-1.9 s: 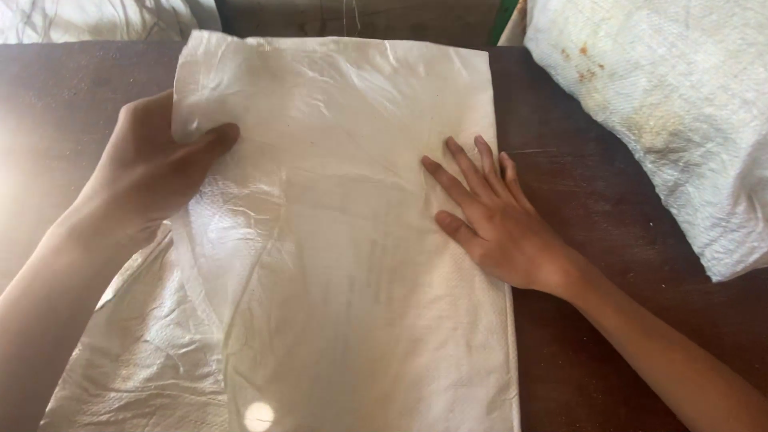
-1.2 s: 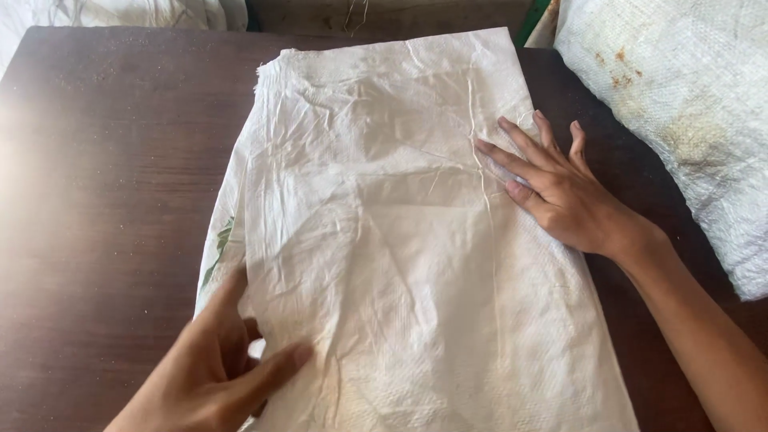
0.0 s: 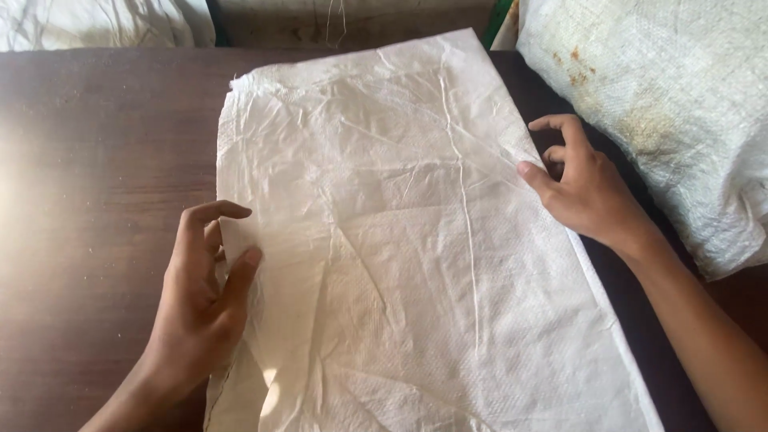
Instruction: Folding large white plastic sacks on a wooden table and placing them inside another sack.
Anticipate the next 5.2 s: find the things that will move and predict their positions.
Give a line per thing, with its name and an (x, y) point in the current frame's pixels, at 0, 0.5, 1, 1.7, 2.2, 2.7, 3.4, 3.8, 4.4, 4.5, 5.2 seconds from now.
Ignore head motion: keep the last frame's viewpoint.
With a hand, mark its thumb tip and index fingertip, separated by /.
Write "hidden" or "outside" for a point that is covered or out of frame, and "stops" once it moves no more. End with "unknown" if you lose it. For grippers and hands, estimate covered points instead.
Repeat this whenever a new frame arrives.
left hand: (255, 255)/(247, 211) (243, 256)/(241, 201) (250, 261)/(258, 213) (414, 271)/(421, 198) (415, 269)/(422, 195) (415, 266)/(422, 195) (415, 264)/(423, 201) (423, 266)/(435, 226) (396, 238)/(408, 185) (391, 233)/(401, 168) (387, 228)/(379, 158)
right hand: (522, 170)/(542, 130) (515, 180)/(523, 132) (491, 214)/(500, 150) (484, 207)/(515, 145) (443, 165)/(450, 103) (436, 170)/(436, 112) (435, 169)/(437, 113) (437, 168)/(436, 114) (434, 179)/(430, 120) (434, 183)/(428, 124) (414, 251)/(404, 179)

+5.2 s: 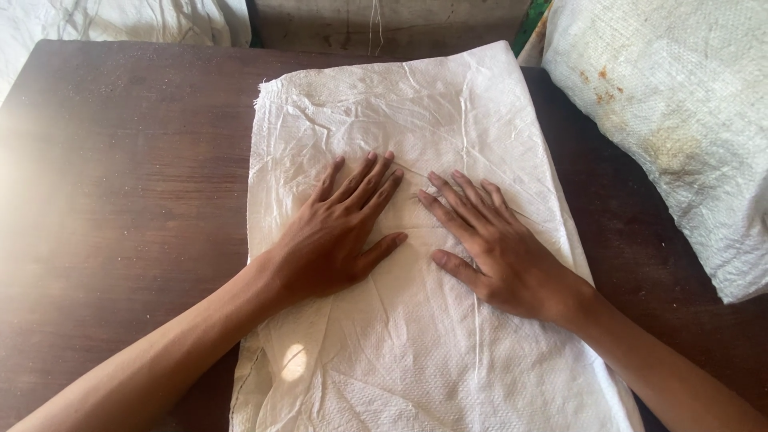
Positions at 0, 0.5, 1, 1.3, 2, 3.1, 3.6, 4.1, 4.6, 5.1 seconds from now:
left hand: (404, 236)/(398, 168) (411, 250)/(392, 165) (412, 259)/(391, 172) (413, 280)/(390, 172) (407, 274)/(384, 173) (408, 270)/(386, 178) (409, 265)/(390, 181) (410, 272)/(381, 156) (407, 287)/(388, 172) (411, 285)/(391, 180)
right hand: (430, 259)/(422, 190) (458, 273)/(460, 172) (457, 278)/(456, 175) (463, 291)/(452, 173) (460, 288)/(451, 174) (458, 288)/(452, 179) (457, 287)/(451, 182) (501, 276)/(485, 164) (488, 290)/(470, 182) (480, 287)/(467, 183)

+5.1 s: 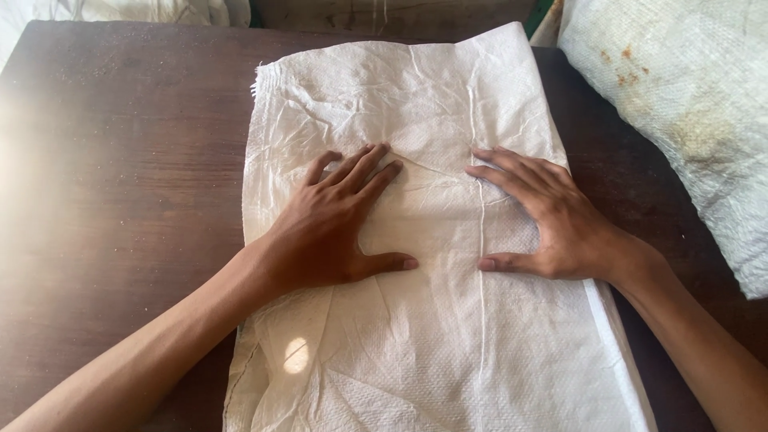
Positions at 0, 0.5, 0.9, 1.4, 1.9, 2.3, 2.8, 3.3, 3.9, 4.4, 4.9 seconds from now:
white woven plastic sack: (418, 238) (418, 236) (419, 234) (424, 235) (425, 232) (425, 235) (422, 234) (434, 231) (432, 236) (423, 242) (512, 76)
left hand: (412, 272)/(394, 164) (412, 267)/(398, 169) (411, 265)/(396, 173) (401, 242)/(404, 199) (382, 217)/(398, 203) (383, 223)/(396, 195) (370, 205)/(380, 184) (389, 250)/(389, 169) (372, 208)/(388, 181) (370, 185)/(386, 178) (350, 18)/(359, 26)
right hand: (482, 276)/(472, 169) (480, 276)/(473, 173) (480, 268)/(472, 186) (479, 243)/(476, 214) (509, 214)/(493, 209) (506, 228)/(487, 189) (539, 203)/(509, 180) (542, 203)/(524, 185) (544, 231)/(504, 173) (590, 225)/(542, 201) (691, 105)/(646, 49)

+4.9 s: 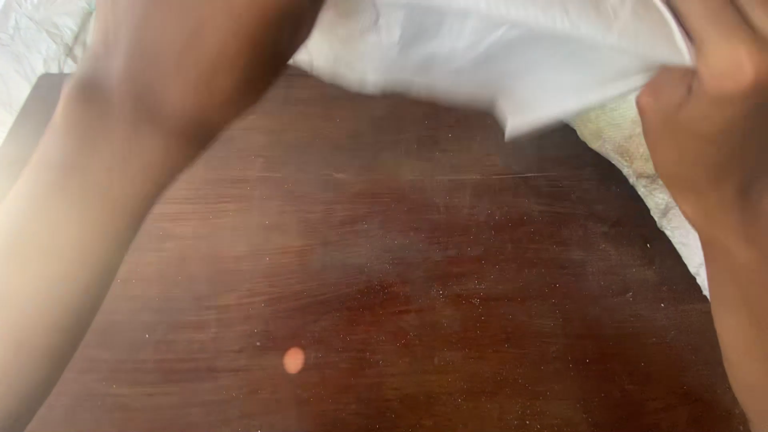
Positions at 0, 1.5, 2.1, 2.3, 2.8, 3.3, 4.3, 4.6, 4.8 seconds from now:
white woven plastic sack: (492, 54) (423, 197) (421, 213) (425, 234) (425, 235) (410, 221) (414, 228) (420, 216) (416, 223)
left hand: (309, 12)/(320, 19) (406, 266)/(424, 194) (391, 221)/(391, 145) (396, 245)/(395, 168) (387, 226)/(405, 158) (417, 244)/(423, 163) (484, 362)/(477, 240) (488, 354)/(501, 287) (473, 340)/(488, 289)
right hand: (699, 63)/(642, 6) (471, 156)/(471, 86) (475, 180)/(468, 118) (476, 198)/(469, 136) (479, 218)/(458, 156) (458, 257)/(486, 182) (488, 209)/(462, 159) (521, 172)/(504, 124) (519, 181)/(501, 144)

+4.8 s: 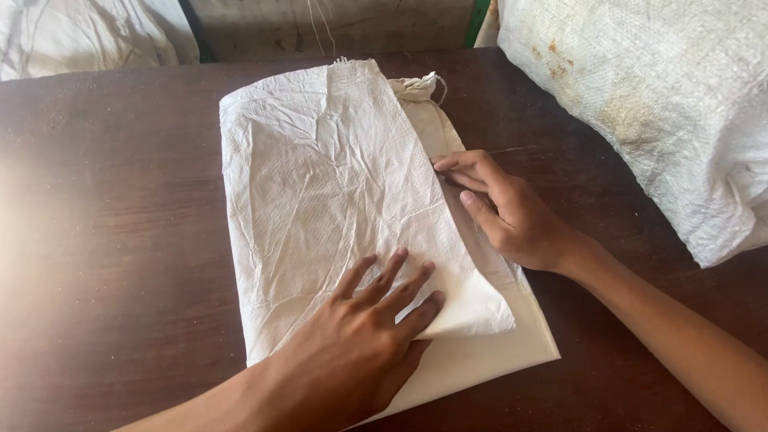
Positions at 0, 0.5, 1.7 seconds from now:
white woven plastic sack: (370, 240) (381, 232) (382, 256)
left hand: (427, 349)/(440, 298) (460, 401)/(494, 343) outside/(509, 346)
right hand: (461, 196)/(442, 164) (451, 206)/(446, 144) (408, 247)/(382, 180)

